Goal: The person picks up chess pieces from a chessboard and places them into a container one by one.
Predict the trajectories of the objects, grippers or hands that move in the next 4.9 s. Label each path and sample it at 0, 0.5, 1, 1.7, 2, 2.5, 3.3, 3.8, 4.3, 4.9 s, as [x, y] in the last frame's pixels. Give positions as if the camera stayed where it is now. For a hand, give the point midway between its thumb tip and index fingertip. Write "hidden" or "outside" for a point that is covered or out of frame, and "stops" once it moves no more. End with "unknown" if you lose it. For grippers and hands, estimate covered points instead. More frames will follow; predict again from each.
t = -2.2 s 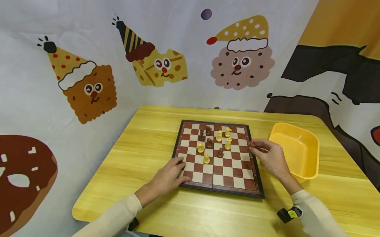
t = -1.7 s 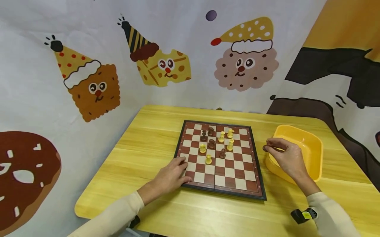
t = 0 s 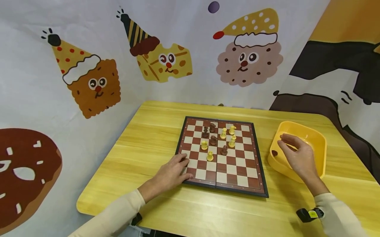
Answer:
tall cream chess king: [232, 142] [232, 142] [232, 142] [232, 142] [232, 142] [231, 142] [236, 136] [238, 135] [247, 138] [251, 139]
right hand: [282, 139] [267, 136] [253, 136] [237, 139] [234, 139] [232, 139] [236, 133] [240, 133] [248, 135] [252, 136]

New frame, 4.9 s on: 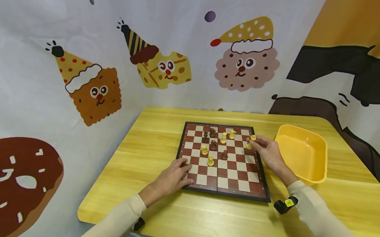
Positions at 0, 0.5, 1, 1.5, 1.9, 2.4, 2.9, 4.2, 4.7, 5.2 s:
tall cream chess king: [251, 142] [257, 142] [266, 142] [277, 142] [285, 145] [280, 161] stops
right hand: [251, 139] [258, 139] [267, 140] [280, 141] [288, 143] [289, 140] [286, 141] [232, 149] [225, 153] [225, 153]

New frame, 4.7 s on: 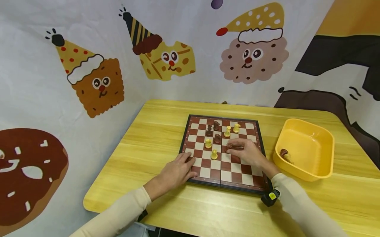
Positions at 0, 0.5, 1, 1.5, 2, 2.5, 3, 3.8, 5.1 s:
dark brown chess bishop: [229, 148] [227, 148] [227, 148] [230, 144] [235, 142] [243, 140] [263, 140] [281, 139] [289, 154]
right hand: [229, 148] [229, 147] [229, 147] [232, 143] [236, 142] [244, 139] [265, 137] [284, 137] [292, 134]

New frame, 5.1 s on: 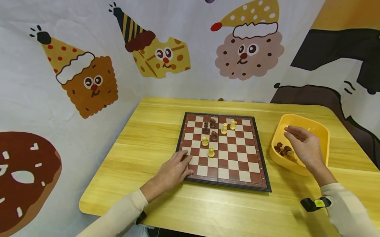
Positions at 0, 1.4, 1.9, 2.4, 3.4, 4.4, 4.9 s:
tall cream chess queen: [224, 129] [224, 129] [224, 129] [224, 129] [224, 129] [228, 122] [236, 119]
right hand: [289, 131] [246, 131] [240, 128] [232, 124] [225, 127] [229, 118] [237, 117]

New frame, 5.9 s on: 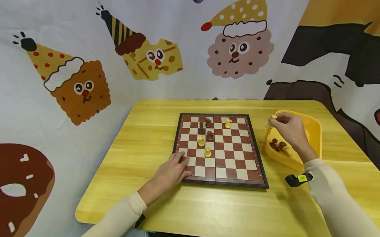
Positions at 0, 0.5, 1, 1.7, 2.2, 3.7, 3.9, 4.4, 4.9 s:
tall cream chess queen: [271, 122] [282, 133] [277, 134] stops
cream chess knight: [228, 124] [228, 124] [228, 124] [228, 124] [228, 124] [228, 125] [228, 125] [232, 119] [242, 120]
right hand: [273, 118] [283, 130] [288, 123] [264, 118] [246, 115] [228, 121] [228, 121] [233, 116] [244, 116]

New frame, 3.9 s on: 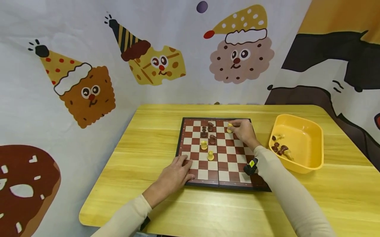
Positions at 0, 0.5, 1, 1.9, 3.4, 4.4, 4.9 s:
cream chess knight: [230, 128] [235, 122] [244, 123] [284, 124] hidden [302, 134] [302, 134]
right hand: [230, 125] [235, 119] [246, 120] [286, 121] [279, 117] [221, 133] [212, 138]

